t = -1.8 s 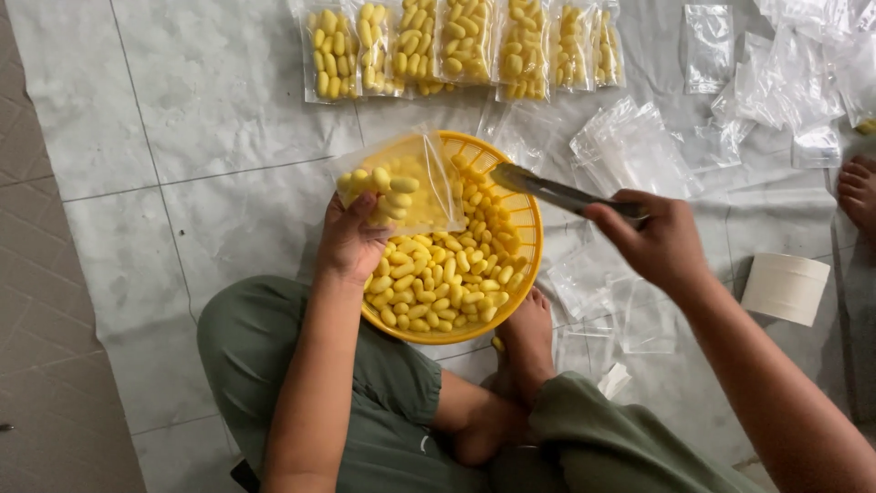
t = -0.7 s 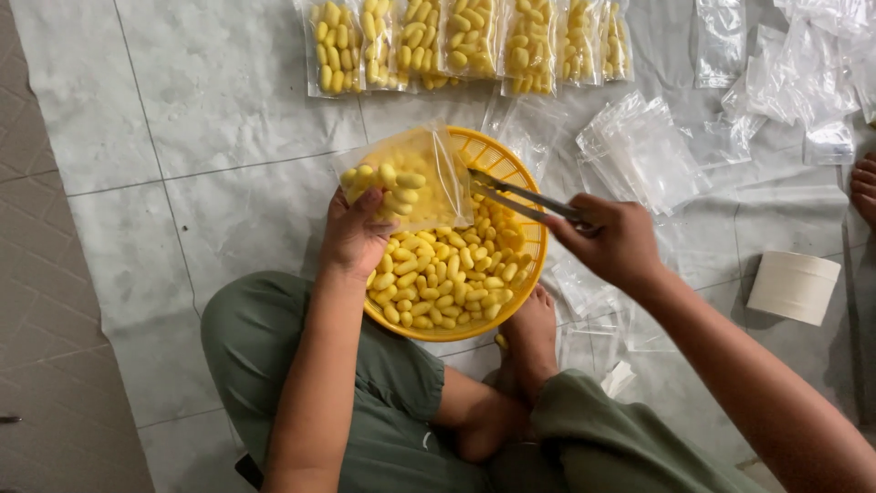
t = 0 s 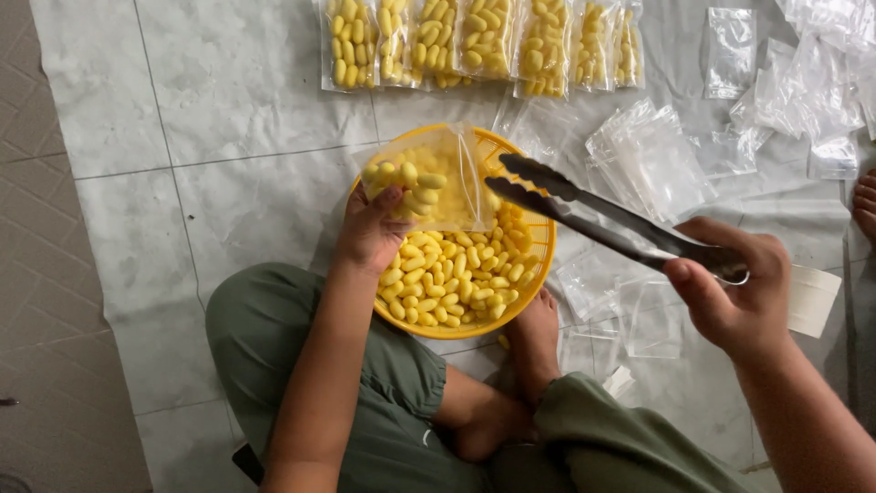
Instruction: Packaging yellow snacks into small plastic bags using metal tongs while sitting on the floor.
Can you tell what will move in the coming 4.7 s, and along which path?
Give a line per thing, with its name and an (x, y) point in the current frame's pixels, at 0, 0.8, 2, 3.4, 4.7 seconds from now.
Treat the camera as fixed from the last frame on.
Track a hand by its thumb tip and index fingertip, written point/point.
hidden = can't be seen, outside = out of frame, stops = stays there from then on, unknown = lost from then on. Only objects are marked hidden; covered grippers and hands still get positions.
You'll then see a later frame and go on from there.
metal tongs: (616, 226) (531, 223) (531, 225) (575, 203) (597, 226)
left hand: (395, 194)/(406, 173) (395, 180)/(385, 180) (374, 178)/(376, 172) (389, 194)/(395, 178) (400, 193)/(410, 177)
right hand: (668, 263)/(664, 258) (549, 242)/(582, 236) (551, 242)/(587, 240) (600, 234)/(624, 235) (641, 266)/(655, 252)

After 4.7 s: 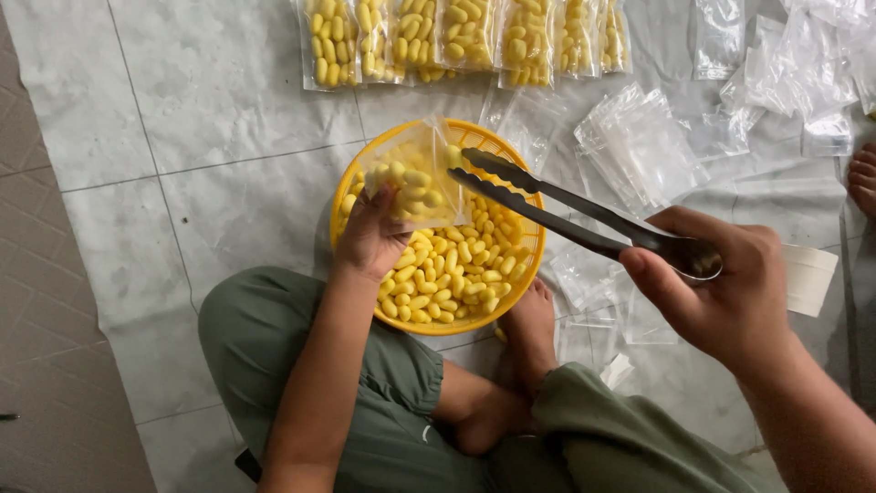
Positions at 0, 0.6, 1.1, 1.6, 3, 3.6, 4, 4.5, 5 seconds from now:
metal tongs: (582, 216) (609, 206) (524, 204) (616, 188) (623, 214) (615, 212) (600, 169) (518, 262) (518, 262)
clear zip bag of yellow snacks: (413, 179) (407, 170) (385, 157) (409, 170) (424, 181) (429, 184) (401, 165) (466, 215) (482, 233)
left hand: (386, 191)/(396, 174) (376, 185)/(388, 171) (358, 163)/(371, 156) (376, 186)/(378, 168) (389, 192)/(388, 174) (397, 199)/(393, 173) (370, 182)/(361, 158) (431, 222)/(421, 188) (461, 243)/(458, 208)
right hand: (626, 255)/(641, 241) (641, 234)/(662, 236) (542, 221)/(572, 223) (671, 211)/(676, 222) (672, 239)/(684, 233) (652, 241)/(669, 223) (633, 197)/(632, 206) (559, 252)/(565, 231) (541, 256)/(558, 281)

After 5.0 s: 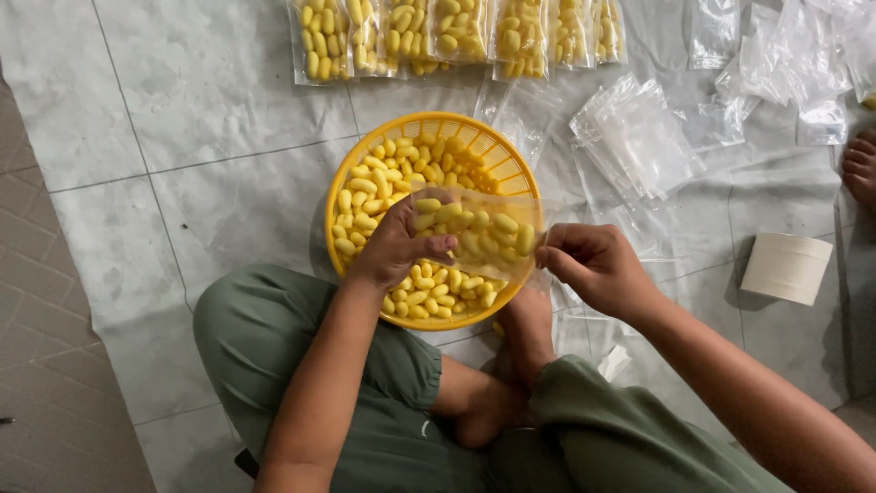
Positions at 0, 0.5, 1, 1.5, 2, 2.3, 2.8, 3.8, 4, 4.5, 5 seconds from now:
clear zip bag of yellow snacks: (475, 230) (479, 240) (564, 136) (592, 160) (606, 161) (611, 154) (635, 214) (522, 339) (521, 335) (504, 332) (494, 336)
left hand: (454, 241)/(451, 205) (456, 249)/(455, 210) (147, 325)/(140, 313) (268, 460)/(222, 460) (271, 447)/(234, 440) (262, 438)/(234, 426) (278, 411)/(255, 394) (512, 361)/(501, 326) (512, 357)/(502, 328) (515, 347)/(498, 327) (510, 344)/(492, 324)
right hand: (534, 252)/(552, 277) (542, 242)/(555, 270) (641, 172)/(635, 180) (655, 188)/(650, 198) (663, 184)/(658, 196) (667, 181)/(661, 192) (674, 176)/(681, 170) (561, 332)/(558, 261) (555, 315)/(556, 240) (526, 311)/(537, 301) (521, 305)/(530, 305)

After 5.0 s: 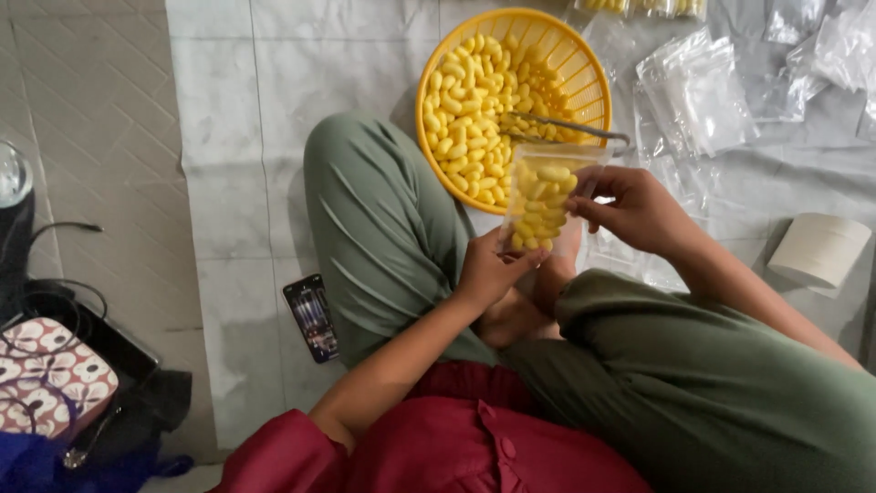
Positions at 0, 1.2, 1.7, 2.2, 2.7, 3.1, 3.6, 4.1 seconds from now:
clear zip bag of yellow snacks: (545, 200) outside outside outside stops
empty clear zip bag: hidden hidden hidden hidden (696, 93) (695, 75) (566, 153) (592, 139)
left hand: (548, 251)/(532, 238) (461, 14)/(457, 25) outside outside (417, 99)/(376, 58) (561, 95)/(574, 41) (548, 158)/(604, 80) (605, 158)/(626, 100)
right hand: (567, 204)/(575, 207) (616, 104)/(623, 62) (711, 116)/(699, 107) (678, 145)/(691, 127) (670, 148)/(691, 140) (709, 111)/(701, 106) (584, 176)/(585, 159) (584, 195)/(573, 158)

